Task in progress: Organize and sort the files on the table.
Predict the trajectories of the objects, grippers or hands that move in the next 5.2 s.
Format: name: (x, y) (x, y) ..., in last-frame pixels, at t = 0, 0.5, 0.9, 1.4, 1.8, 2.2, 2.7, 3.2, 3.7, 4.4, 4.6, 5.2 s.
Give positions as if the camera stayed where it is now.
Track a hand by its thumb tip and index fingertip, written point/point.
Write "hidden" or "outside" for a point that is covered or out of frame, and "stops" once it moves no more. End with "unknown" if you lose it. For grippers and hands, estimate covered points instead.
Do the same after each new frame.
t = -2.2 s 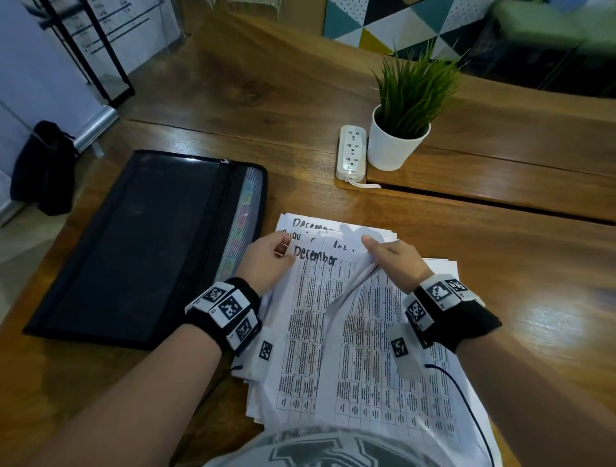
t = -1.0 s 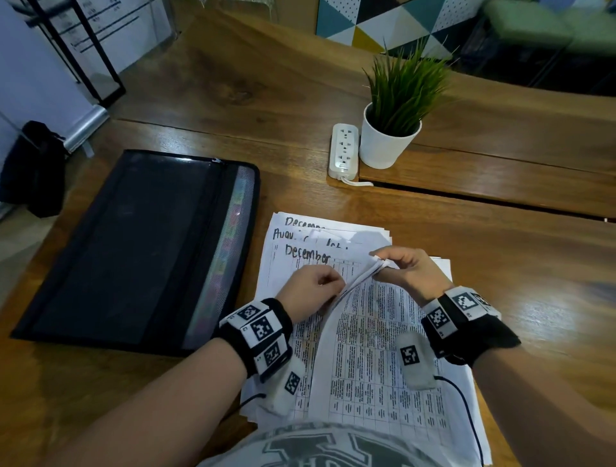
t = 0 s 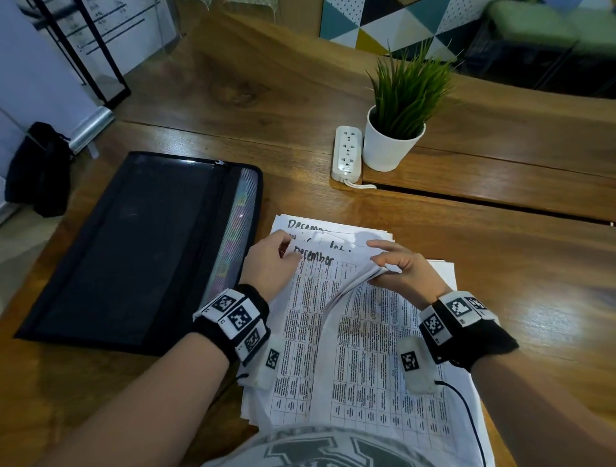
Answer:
printed sheets labeled August: (289, 238) (289, 238) (289, 238) (289, 238) (289, 238) (289, 238) (289, 238) (289, 238) (289, 238) (302, 266) stops
printed sheet labeled September: hidden hidden hidden hidden (316, 249) (324, 264) (329, 264) (327, 263) (329, 267) hidden hidden hidden
left hand: (298, 251)/(296, 250) (342, 275)/(331, 276) (316, 266)/(314, 254) (331, 249)/(330, 272) (317, 266)/(323, 272) (304, 262)/(295, 244) (328, 280)/(337, 280) (303, 266)/(303, 256) (317, 260)/(313, 259) (292, 256)/(278, 231) (279, 249)/(278, 229) (286, 240)/(287, 233)
right hand: (369, 279)/(364, 269) (361, 282)/(350, 272) (372, 284)/(363, 276) (366, 289)/(360, 284) (367, 285)/(353, 271) (365, 281)/(358, 275) (362, 282)/(351, 264) (363, 279)/(356, 271) (365, 279)/(356, 270) (366, 286)/(358, 281) (366, 285)/(357, 282) (370, 286)/(362, 284)

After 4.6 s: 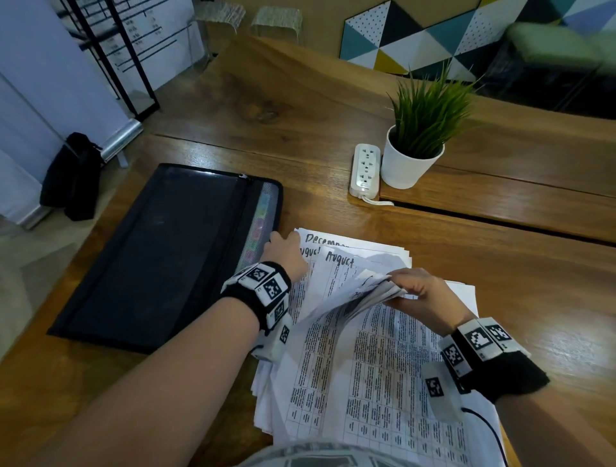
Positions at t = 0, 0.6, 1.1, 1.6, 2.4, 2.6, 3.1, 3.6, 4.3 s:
stack of month-labeled printed papers: (375, 361) (378, 361) (379, 361) (383, 363) (396, 398) (422, 435) (406, 383) (373, 357) (369, 347)
printed sheets labeled August: (321, 281) (323, 283) (329, 287) (311, 283) (270, 244) (330, 317) (360, 374) (344, 296) hidden
left hand: (297, 262)/(296, 242) (304, 253)/(305, 246) (321, 303)/(316, 305) (283, 258)/(282, 257) (224, 179)/(206, 182) (278, 234)/(272, 233) (344, 311)/(339, 289) (337, 280)/(341, 281) (323, 269)/(334, 272)
right hand: (382, 301)/(373, 297) (386, 302)/(378, 300) (386, 303)/(376, 293) (389, 303)/(382, 300) (458, 339)/(448, 333) (511, 375)/(496, 359) (423, 291)/(419, 284) (365, 277)/(365, 271) (378, 300)/(371, 293)

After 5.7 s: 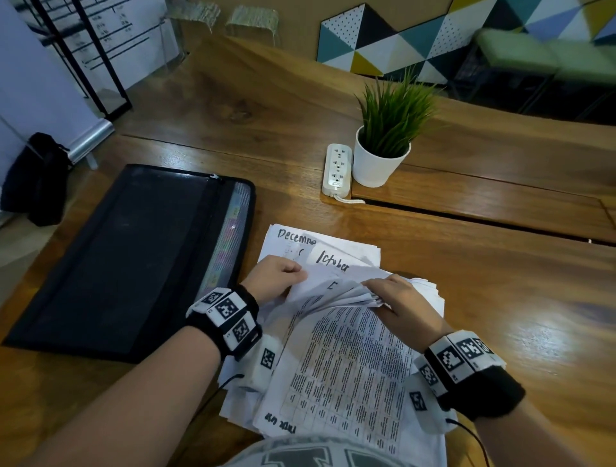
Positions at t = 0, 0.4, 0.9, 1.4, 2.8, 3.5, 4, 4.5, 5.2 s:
left hand: (306, 275)/(304, 286) (302, 290)/(313, 299) (306, 279)/(295, 295) (293, 274)/(286, 257) (292, 260)/(290, 247) (306, 290)/(300, 258) (282, 271)/(270, 237) (305, 263)/(312, 264) (305, 280)/(307, 275)
right hand: (370, 305)/(360, 299) (366, 306)/(348, 289) (363, 305)/(348, 286) (367, 309)/(354, 294) (363, 306)/(348, 285) (359, 302)/(344, 285) (363, 305)/(346, 285) stops

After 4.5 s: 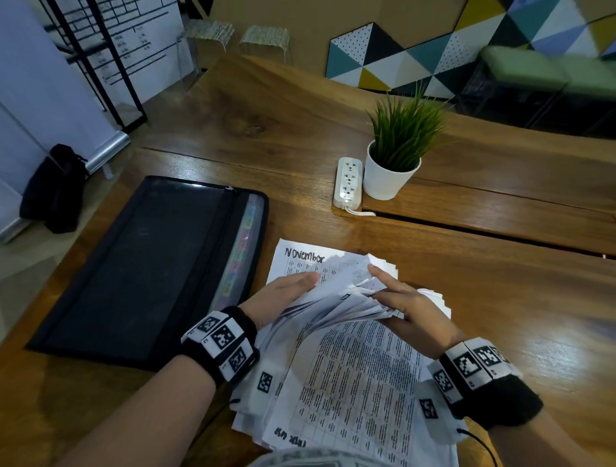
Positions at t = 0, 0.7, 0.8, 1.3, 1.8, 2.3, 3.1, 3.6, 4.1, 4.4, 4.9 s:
stack of month-labeled printed papers: (346, 356) (347, 357) (347, 355) (347, 354) (346, 353) (346, 355) (347, 358) (353, 362) (373, 399) (402, 449) (409, 406)
printed sheet labeled September: hidden hidden hidden hidden hidden (326, 287) (329, 291) (287, 251) (276, 184) (278, 164) (333, 317)
left hand: (319, 274)/(325, 275) (318, 290)/(319, 286) (299, 273)/(303, 288) (304, 281)/(314, 256) (309, 288)/(288, 300) (306, 281)/(278, 230) (317, 291)/(309, 303) (265, 204)/(271, 196) (227, 116)/(230, 104) (207, 99)/(202, 88) (327, 295)/(310, 262)
right hand: (375, 317)/(360, 298) (376, 318)/(361, 299) (375, 318)/(361, 298) (379, 321)/(363, 301) (375, 317)/(356, 299) (377, 319)/(360, 301) (378, 319)/(369, 312) (370, 303)/(360, 282) (452, 365)/(425, 348) (512, 414)/(469, 397) (443, 303)/(434, 304)

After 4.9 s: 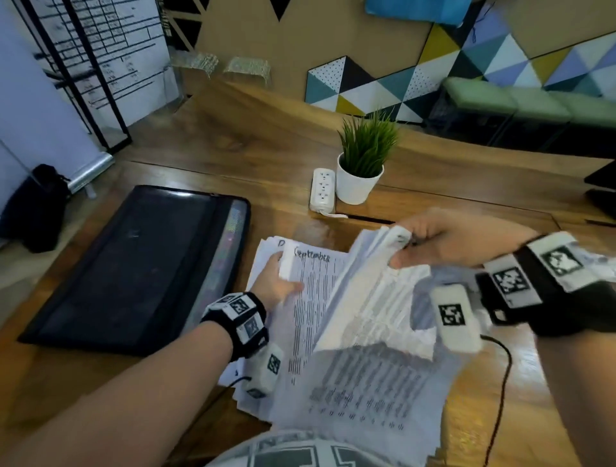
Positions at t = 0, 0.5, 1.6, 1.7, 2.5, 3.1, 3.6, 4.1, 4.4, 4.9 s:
stack of month-labeled printed papers: (364, 347) (337, 339) (331, 332) (331, 331) (330, 332) (329, 334) (326, 332) (323, 332) (321, 332) (325, 330)
printed sheet labeled September: (310, 303) (303, 255) hidden hidden hidden hidden hidden hidden hidden hidden
left hand: (304, 284)/(288, 257) (302, 252)/(318, 275) (288, 279)/(288, 272) (294, 279)/(294, 278) (291, 284)/(295, 283) (307, 295)/(310, 294) (283, 284)/(275, 289) (298, 289)/(297, 287) (289, 287)/(281, 297) (277, 268)/(273, 274)
right hand: (388, 264)/(380, 264) (326, 265)/(317, 245) (358, 298)/(341, 297) (356, 302)/(341, 296) (358, 302)/(339, 298) (368, 313)/(345, 304) (373, 309)/(340, 300) (361, 310)/(341, 301) (355, 308)/(340, 300) (369, 307)/(339, 292)

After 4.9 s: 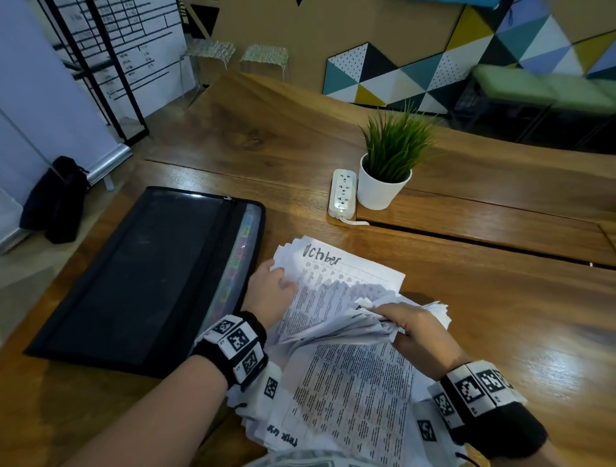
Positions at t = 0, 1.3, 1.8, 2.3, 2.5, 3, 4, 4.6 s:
left hand: (292, 282)/(287, 287) (332, 281)/(326, 290) (278, 270)/(285, 273) (294, 275)/(298, 273) (312, 285)/(308, 286) (295, 280)/(300, 262) (310, 289)/(317, 297) (318, 283)/(317, 293)

